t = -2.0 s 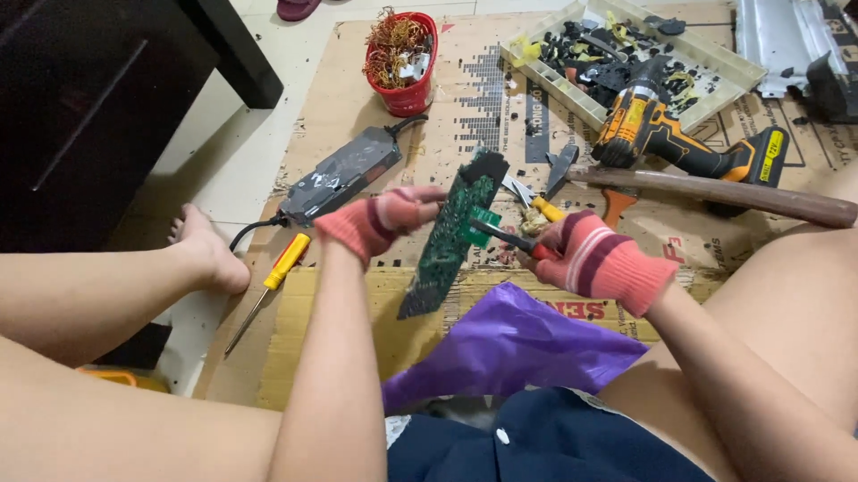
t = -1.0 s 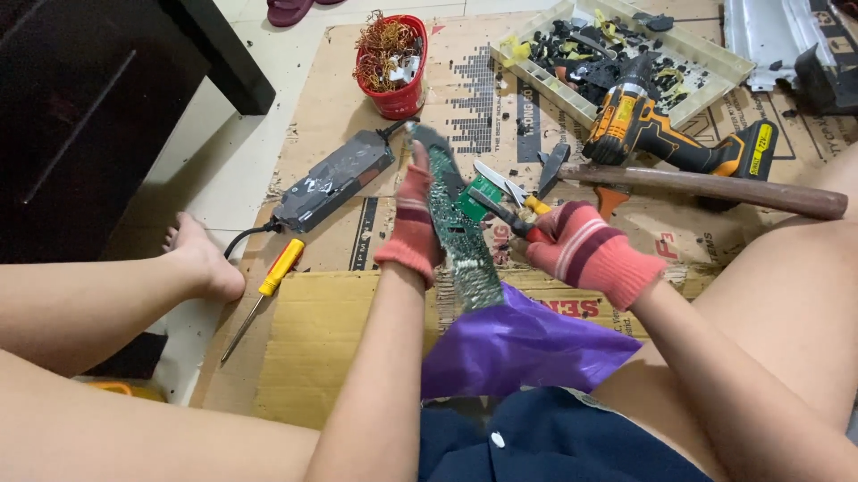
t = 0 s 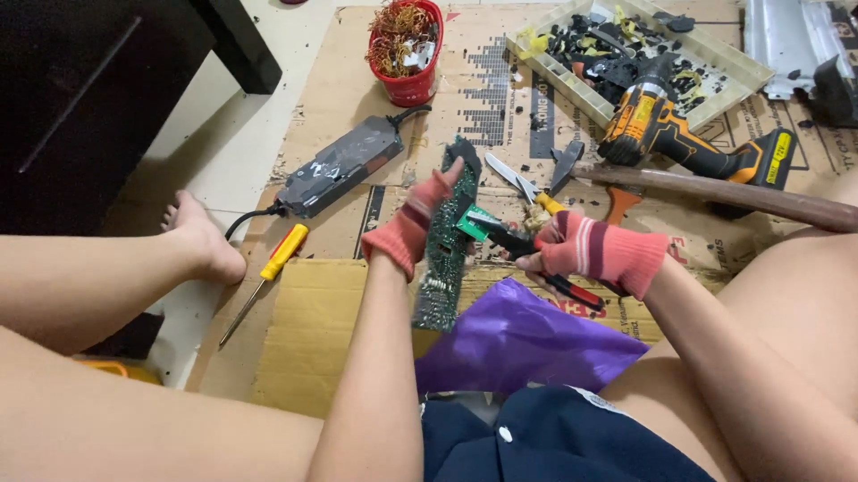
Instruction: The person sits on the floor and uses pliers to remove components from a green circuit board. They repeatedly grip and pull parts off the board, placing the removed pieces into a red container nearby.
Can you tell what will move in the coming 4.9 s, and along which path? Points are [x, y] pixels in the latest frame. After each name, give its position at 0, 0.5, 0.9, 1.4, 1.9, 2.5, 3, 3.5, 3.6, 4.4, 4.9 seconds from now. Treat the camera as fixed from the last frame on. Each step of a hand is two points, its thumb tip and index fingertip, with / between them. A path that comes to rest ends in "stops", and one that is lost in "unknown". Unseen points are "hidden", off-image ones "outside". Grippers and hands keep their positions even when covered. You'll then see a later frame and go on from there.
large green circuit board: [446, 234] [444, 230] [459, 204] [454, 254] [473, 183] [399, 187] [479, 255] stops
red and black pliers: [536, 257] [509, 236] [525, 235] [553, 223] [554, 255] [658, 209] [579, 195] [571, 215] [580, 220] [626, 262] [626, 262]
small green and orange board piece: [477, 224] [462, 201] [492, 201] [497, 199] [503, 196] [623, 128] [538, 172] [519, 210] [515, 206] [507, 194] [499, 188]
left hand: [456, 165]/[453, 170] [444, 154]/[440, 174] [492, 182]/[462, 164] [462, 170]/[505, 199] [510, 163]/[487, 153] [347, 143]/[385, 135] [506, 154]/[489, 158] [520, 209]/[516, 181] [515, 207]/[506, 176] [497, 190]/[488, 174] [472, 191]/[483, 184]
right hand: [522, 268]/[553, 276] [503, 254]/[514, 258] [521, 253]/[531, 262] [571, 230]/[577, 226] [537, 241]/[545, 258] [633, 197]/[652, 207] [586, 227]/[568, 225] [578, 238]/[574, 248] [580, 238]/[584, 248] [507, 223]/[502, 234] [491, 203]/[501, 221]

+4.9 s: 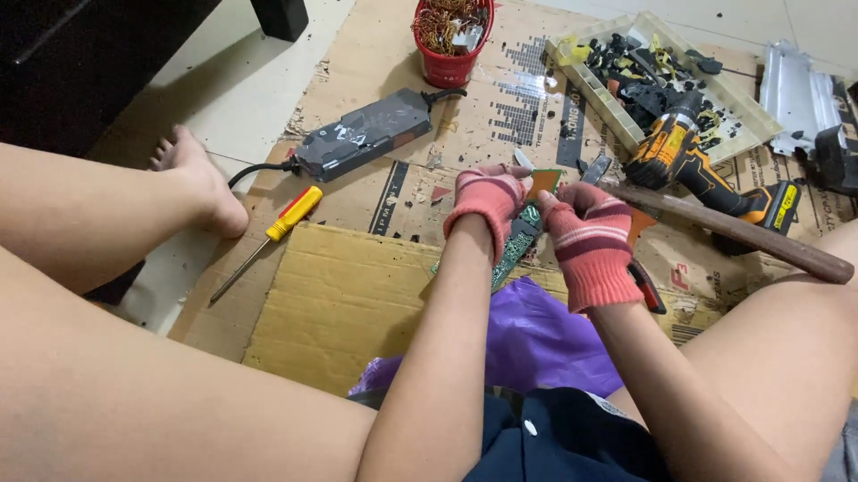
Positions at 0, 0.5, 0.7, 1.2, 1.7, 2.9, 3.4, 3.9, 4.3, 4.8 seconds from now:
small green and orange board piece: [543, 183] [527, 192] [529, 191] [552, 199] [559, 200] [571, 208] [565, 174] [480, 47] [441, 19] [441, 19]
left hand: [508, 181]/[518, 176] [509, 176]/[509, 171] [513, 178]/[507, 175] [539, 191]/[535, 185] [550, 203]/[542, 200] [551, 212]/[550, 211] [501, 178]/[490, 180] [451, 180]/[439, 181] [455, 195]/[446, 197] [527, 243]/[481, 213]
right hand: [541, 195]/[547, 215] [535, 207]/[539, 223] [542, 209]/[542, 213] [555, 214]/[559, 213] [551, 211]/[550, 232] [576, 211]/[574, 229] [570, 184]/[572, 186] [540, 61]/[531, 60] [570, 14]/[561, 22] [571, 243]/[584, 222]

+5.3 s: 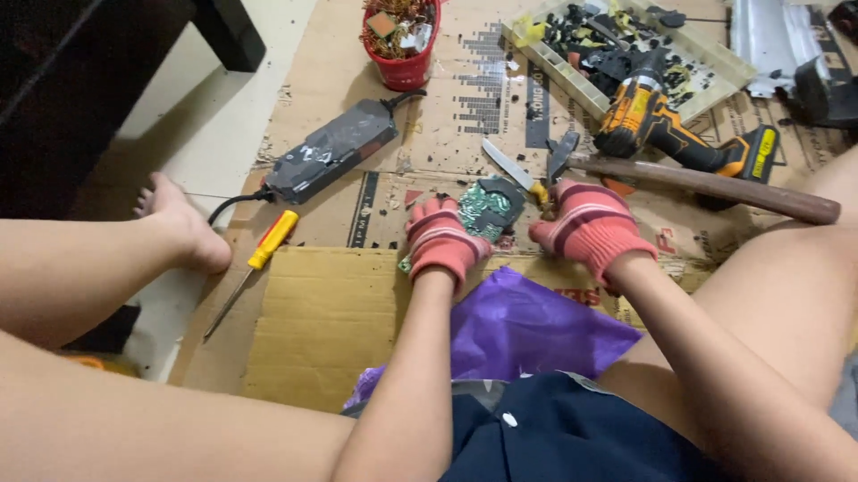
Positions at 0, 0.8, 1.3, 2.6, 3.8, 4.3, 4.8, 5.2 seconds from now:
wooden-handled prying tool: [547, 212] [505, 240] [506, 241] hidden hidden [488, 256] [496, 249] [502, 244]
left hand: [486, 244]/[452, 208] [478, 249]/[451, 209] [476, 249]/[451, 210] [461, 241]/[446, 211] [472, 245]/[448, 211] stops
right hand: [530, 231]/[552, 213] [508, 271]/[510, 250] [516, 266]/[516, 249] [476, 247]/[473, 225] [498, 271]/[493, 240] [486, 261]/[479, 244] [478, 257]/[480, 248] [490, 276]/[492, 246]

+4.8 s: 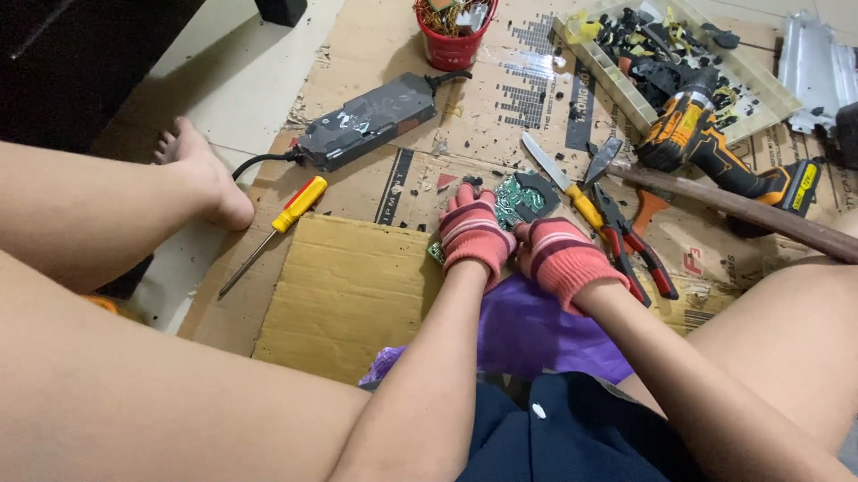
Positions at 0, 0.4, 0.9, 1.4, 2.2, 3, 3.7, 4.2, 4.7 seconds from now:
wooden-handled prying tool: [526, 244] [532, 239] [532, 236] [532, 235] [535, 233] [536, 235] [539, 226] [543, 218] [543, 231]
left hand: [506, 233]/[488, 201] [508, 237]/[490, 200] [510, 236]/[489, 198] [510, 235]/[491, 200] [511, 234]/[489, 196] [518, 239]/[492, 193] stops
right hand: [518, 248]/[518, 240] [525, 269]/[529, 240] [531, 267]/[530, 248] [528, 266]/[529, 245] [525, 266]/[527, 241] [523, 276]/[522, 249] [528, 269]/[521, 232] [536, 265]/[520, 225] [558, 265]/[543, 238]

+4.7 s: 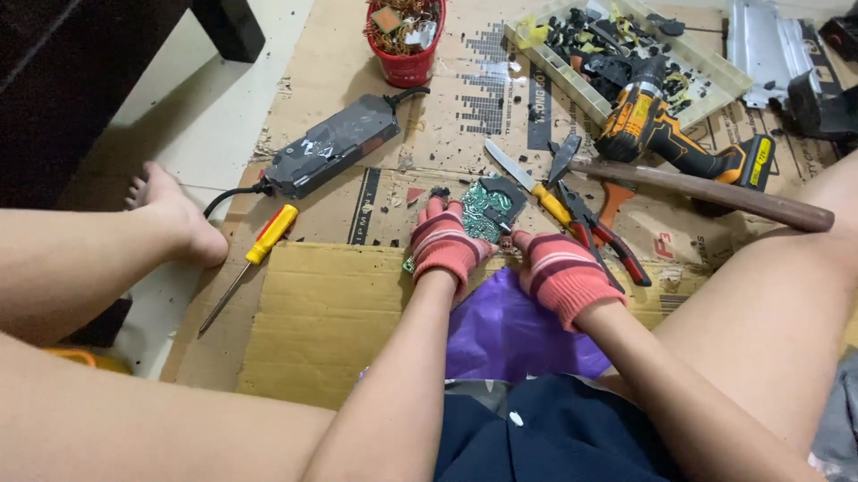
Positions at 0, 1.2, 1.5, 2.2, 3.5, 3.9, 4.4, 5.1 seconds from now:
large green circuit board: [477, 218] [477, 216] [473, 217] [466, 218] [474, 216] [468, 215] [463, 233] [462, 235]
wooden-handled prying tool: [509, 236] [523, 205] [526, 199] hidden [655, 100] [540, 241] [512, 257] [503, 262]
right hand: [527, 267]/[511, 242] [495, 233]/[495, 219] [513, 219]/[523, 198] [493, 225]/[499, 203] [651, 60]/[642, 72] [526, 250]/[525, 239] [512, 283]/[506, 262] [513, 296]/[507, 276]

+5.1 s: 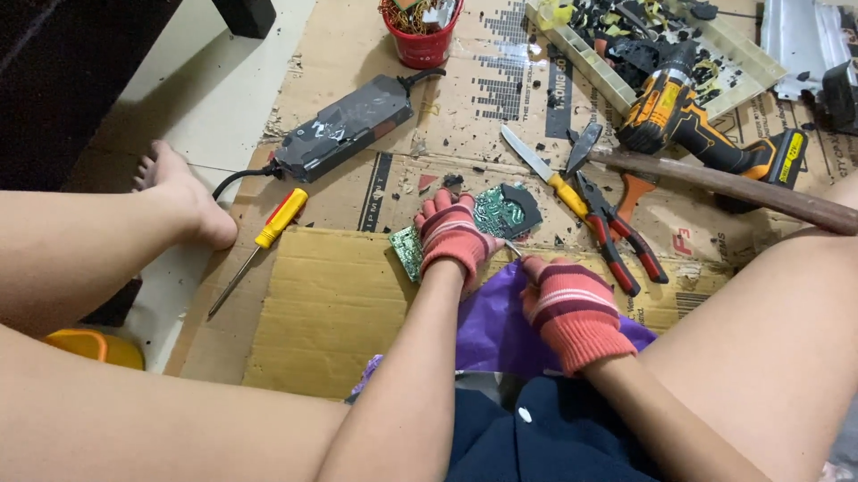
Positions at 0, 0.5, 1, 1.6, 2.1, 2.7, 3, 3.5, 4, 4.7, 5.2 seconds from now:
large green circuit board: [477, 225] [478, 220] [478, 219] [475, 217] [474, 219] [474, 215] [475, 216] [475, 217] [437, 240] [477, 221] [469, 217]
wooden-handled prying tool: [519, 254] [516, 248] [521, 240] [515, 237] [514, 239] [550, 230] [572, 225] [614, 214] [584, 257] [702, 138] [537, 232]
left hand: [502, 241]/[467, 202] [500, 240]/[467, 198] [499, 239]/[465, 195] [497, 237]/[463, 194] [497, 235]/[460, 193] [488, 233]/[459, 194] [495, 233]/[460, 193] [502, 215]/[471, 178] [531, 174]/[518, 184] [510, 236]/[476, 216] [484, 232]/[462, 195]
right hand: [528, 290]/[522, 269] [514, 291]/[510, 270] [533, 276]/[525, 256] [520, 256]/[520, 247] [523, 265]/[518, 250] [517, 243]/[497, 218] [527, 224]/[522, 206] [583, 169]/[570, 132] [563, 212]/[550, 183] [694, 81]/[691, 81] [538, 260]/[530, 232]

